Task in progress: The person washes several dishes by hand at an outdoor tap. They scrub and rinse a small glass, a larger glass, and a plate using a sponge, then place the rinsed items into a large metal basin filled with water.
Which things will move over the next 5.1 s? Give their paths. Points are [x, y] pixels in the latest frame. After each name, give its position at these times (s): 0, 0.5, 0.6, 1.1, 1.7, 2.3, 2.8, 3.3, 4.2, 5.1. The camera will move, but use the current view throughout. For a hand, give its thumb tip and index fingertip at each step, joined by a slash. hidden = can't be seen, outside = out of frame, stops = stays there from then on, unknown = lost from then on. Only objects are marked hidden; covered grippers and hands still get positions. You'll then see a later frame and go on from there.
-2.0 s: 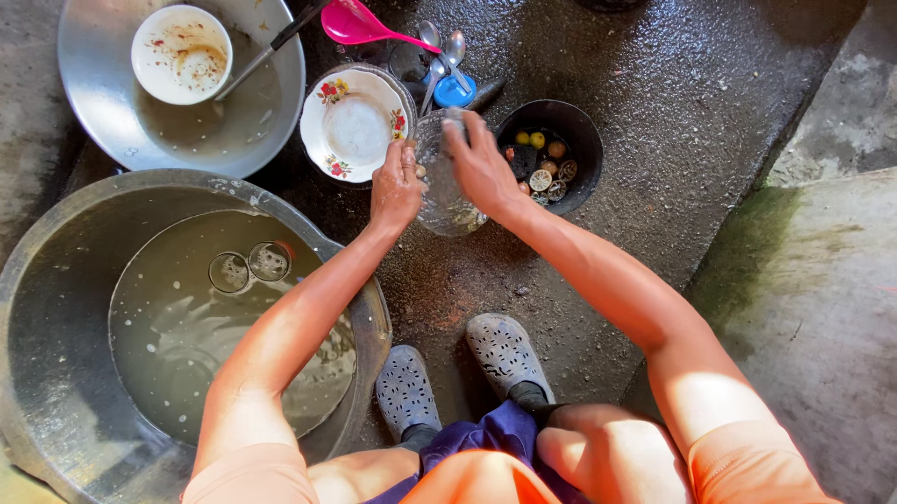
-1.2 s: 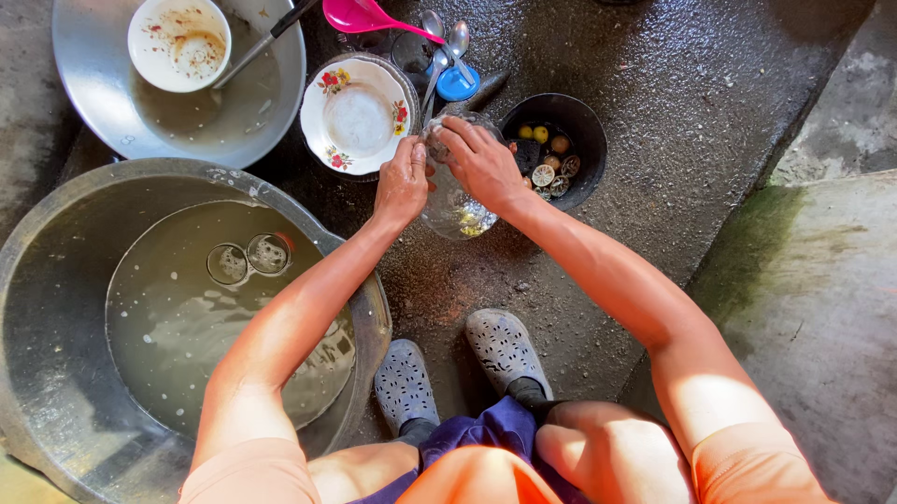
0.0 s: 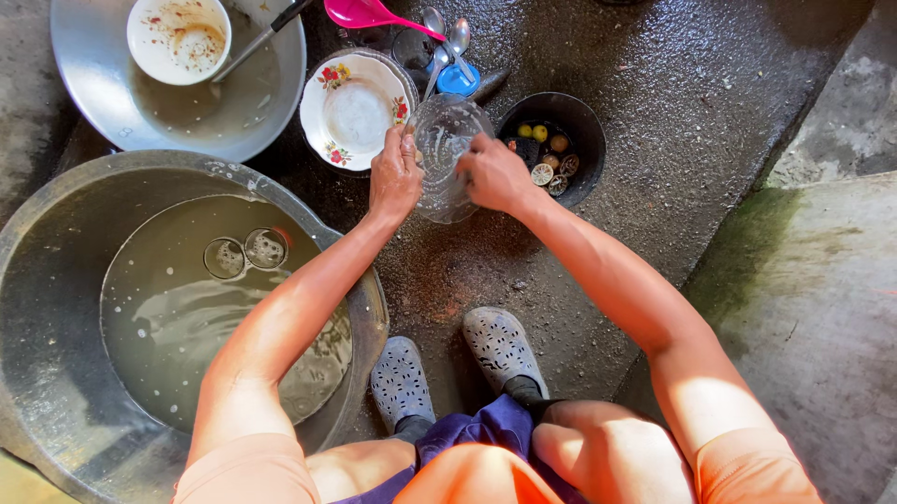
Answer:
clear glass plate: [451, 158] [437, 141] [436, 136] [440, 126] [443, 129] [451, 128] [467, 154] [462, 150] [452, 132] [461, 143]
soapy grey sponge: [465, 171] [463, 170] [447, 175] [438, 168] [425, 181] [438, 184] [417, 133] [424, 136] [453, 135] [427, 123]
left hand: [409, 136]/[410, 130] [397, 133]/[394, 120] [395, 135]/[391, 118] [396, 133]/[396, 115] [396, 130]/[396, 110] [397, 131]/[404, 110] [415, 136]/[427, 125] [408, 143]/[417, 130] [408, 139]/[406, 114] [407, 142]/[411, 122]
right hand: [473, 184]/[463, 173] [472, 173]/[467, 163] [452, 183]/[443, 160] [444, 182]/[434, 151] [441, 199]/[421, 178] [457, 196]/[427, 186] [428, 153]/[417, 125] [434, 168]/[422, 130] [470, 160]/[461, 124] [440, 142]/[428, 103]

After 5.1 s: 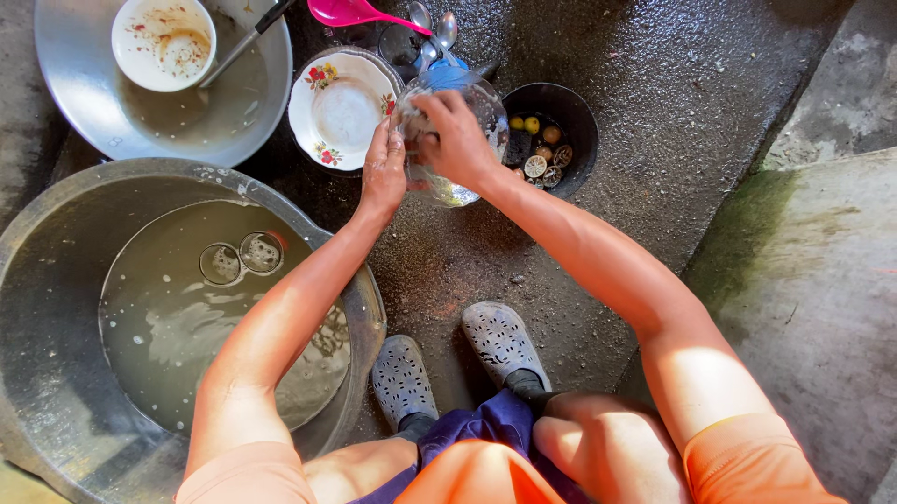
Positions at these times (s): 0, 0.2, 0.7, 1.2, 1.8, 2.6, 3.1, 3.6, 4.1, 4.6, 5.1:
clear glass plate: [451, 139] [447, 136] [442, 123] [441, 127] [438, 138] [426, 127] [441, 141] [472, 147] [439, 150] [428, 146] [422, 150]
soapy grey sponge: [415, 119] [412, 131] [416, 160] [411, 162] [420, 95] [419, 175] [450, 145] [498, 110] [456, 101] [428, 108] [417, 113]
left hand: [396, 139]/[399, 118] [395, 134]/[402, 115] [387, 129]/[392, 108] [387, 123]/[390, 106] [389, 129]/[387, 108] [375, 129]/[372, 112] [404, 125]/[389, 106] [441, 152]/[431, 158] [415, 134]/[420, 144] [398, 128]/[409, 141] [395, 129]/[406, 142]
right hand: [429, 139]/[416, 99] [425, 160]/[407, 121] [417, 181]/[406, 140] [426, 180]/[403, 143] [439, 118]/[421, 85] [433, 201]/[411, 166] [471, 168]/[451, 138] [495, 142]/[481, 110] [457, 121]/[445, 90] [434, 130]/[429, 99] [427, 143]/[420, 118]

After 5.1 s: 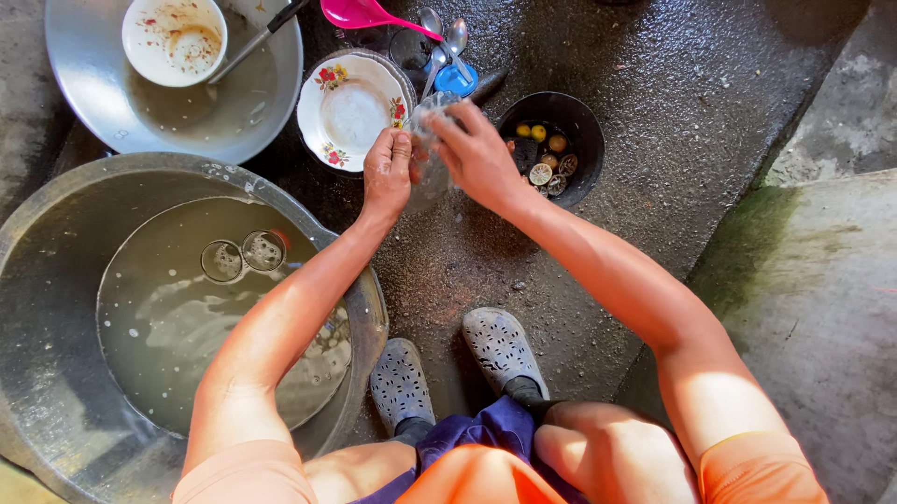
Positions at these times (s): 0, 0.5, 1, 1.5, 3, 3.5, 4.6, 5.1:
soapy grey sponge: [429, 118] [426, 125] [441, 113] [443, 115] [421, 125] [408, 158] [417, 120] [437, 120]
left hand: [406, 132]/[416, 146] [405, 132]/[416, 143] [410, 135]/[421, 146] [407, 133]/[417, 142] [396, 136]/[408, 146] [372, 134]/[390, 137] [391, 131]/[404, 144] [364, 133]/[383, 137]
right hand: [438, 147]/[433, 122] [451, 168]/[424, 130] [452, 137]/[436, 101] [451, 141]/[435, 97] [427, 158]/[417, 136] [416, 176]/[412, 164] [420, 140]/[415, 111] [443, 144]/[430, 118]

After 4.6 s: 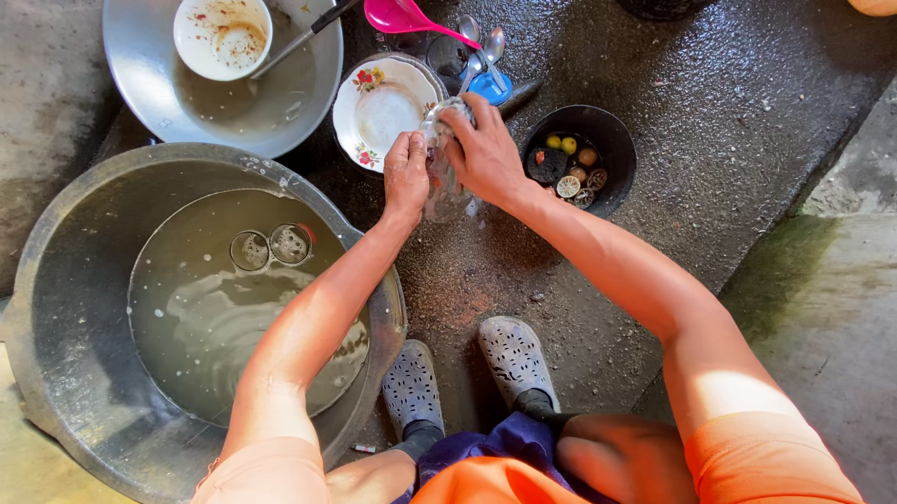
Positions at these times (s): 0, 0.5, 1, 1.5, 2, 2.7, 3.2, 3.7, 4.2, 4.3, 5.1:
clear glass plate: [448, 160] [445, 150] [454, 151] [461, 158] [450, 154] [445, 140] [450, 154] [429, 133] [445, 129] [446, 128] [438, 115]
soapy grey sponge: [446, 123] [465, 124] [452, 113] [457, 116] [448, 114] [456, 170] [453, 133] [480, 151] [435, 146] [433, 157] [449, 159]
left hand: [419, 132]/[431, 145] [392, 132]/[411, 138] [405, 126]/[424, 137] [429, 129]/[439, 149] [419, 132]/[433, 146] [386, 126]/[407, 132] [403, 123]/[422, 137] [366, 131]/[387, 131] [406, 128]/[417, 132] [407, 127]/[417, 131] [382, 132]/[394, 132]
right hand: [447, 143]/[445, 114] [469, 149]/[459, 122] [458, 137]/[446, 112] [457, 131]/[452, 106] [470, 143]/[447, 107] [474, 192]/[460, 186] [466, 158]/[453, 143] [485, 166]/[479, 153] [448, 171]/[433, 155] [453, 180]/[437, 168] [471, 192]/[450, 184]

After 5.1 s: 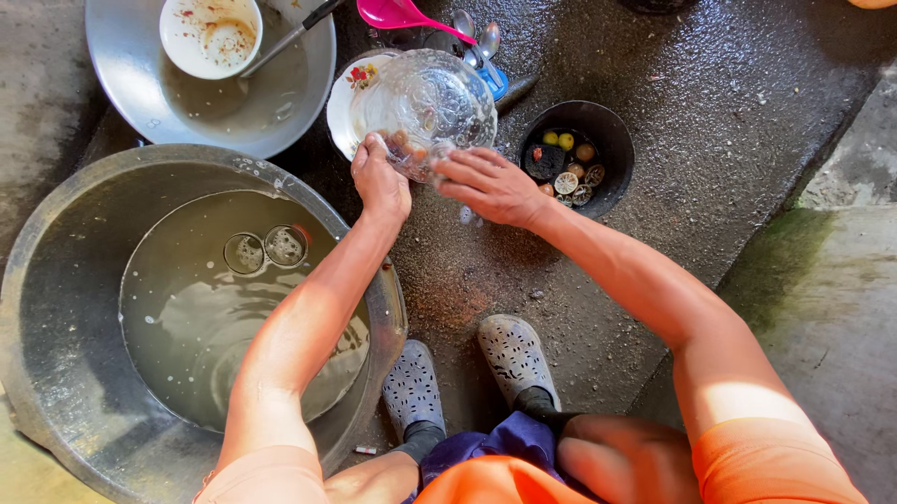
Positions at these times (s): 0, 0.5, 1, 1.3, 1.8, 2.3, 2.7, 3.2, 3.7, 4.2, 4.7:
clear glass plate: [428, 116] [454, 135] [463, 163] [455, 148] [455, 157] [446, 144] [446, 147] [449, 158] [440, 139] [459, 133] [480, 156]
soapy grey sponge: [440, 160] [506, 109] [475, 114] [505, 116] [454, 119] [443, 143] [439, 134] [437, 124] [441, 156] [468, 143] [506, 114]
left hand: [372, 134]/[383, 134] [387, 130]/[405, 136] [418, 136]/[433, 150] [394, 128]/[413, 137] [419, 133]/[432, 144] [386, 123]/[404, 130] [388, 124]/[405, 133] [416, 130]/[427, 144] [404, 134]/[393, 121] [424, 128]/[416, 110] [442, 130]/[426, 130]
right hand: [463, 192]/[442, 185] [510, 113]/[504, 86] [479, 120]/[466, 96] [503, 118]/[500, 95] [463, 139]/[454, 111] [462, 171]/[440, 137] [450, 160]/[434, 133] [450, 152]/[436, 125] [453, 204]/[435, 162] [484, 164]/[461, 146] [496, 123]/[486, 100]

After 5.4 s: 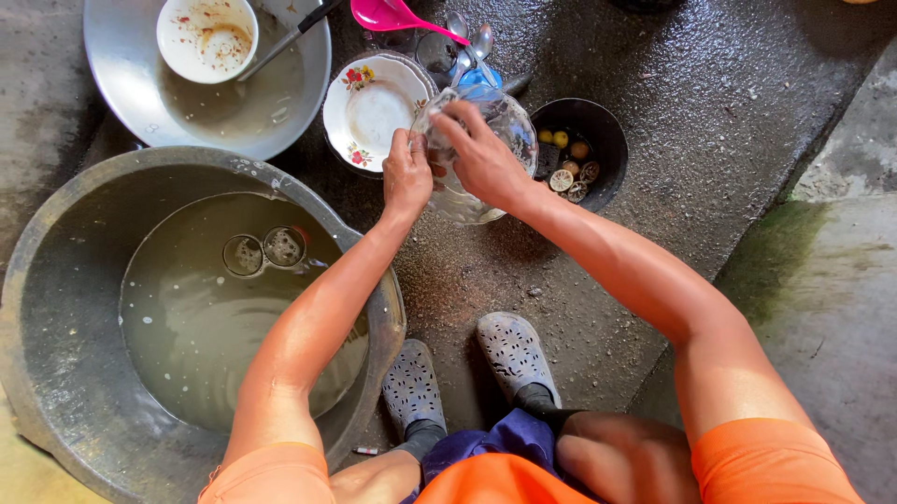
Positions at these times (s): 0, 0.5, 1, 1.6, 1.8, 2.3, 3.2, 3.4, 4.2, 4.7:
clear glass plate: [472, 154] [474, 153] [474, 157] [481, 158] [481, 160] [478, 162] [465, 146] [460, 141] [471, 148] [422, 100]
soapy grey sponge: [443, 129] [463, 120] [439, 149] [444, 129] [457, 123] [446, 132] [444, 178] [478, 147] [468, 135] [474, 179]
left hand: [422, 136]/[423, 144] [421, 135]/[423, 143] [420, 132]/[423, 143] [425, 135]/[428, 147] [425, 134]/[424, 147] [424, 139]/[428, 150] [417, 130]/[414, 140] [419, 131]/[418, 137] [428, 134]/[427, 139] [373, 122]/[375, 124]
right hand: [465, 155]/[434, 114] [461, 134]/[451, 112] [448, 163]/[434, 141] [452, 143]/[439, 119] [467, 143]/[452, 121] [461, 148]/[441, 127] [447, 188]/[434, 169] [475, 168]/[466, 149] [472, 155]/[458, 140] [480, 183]/[466, 173]

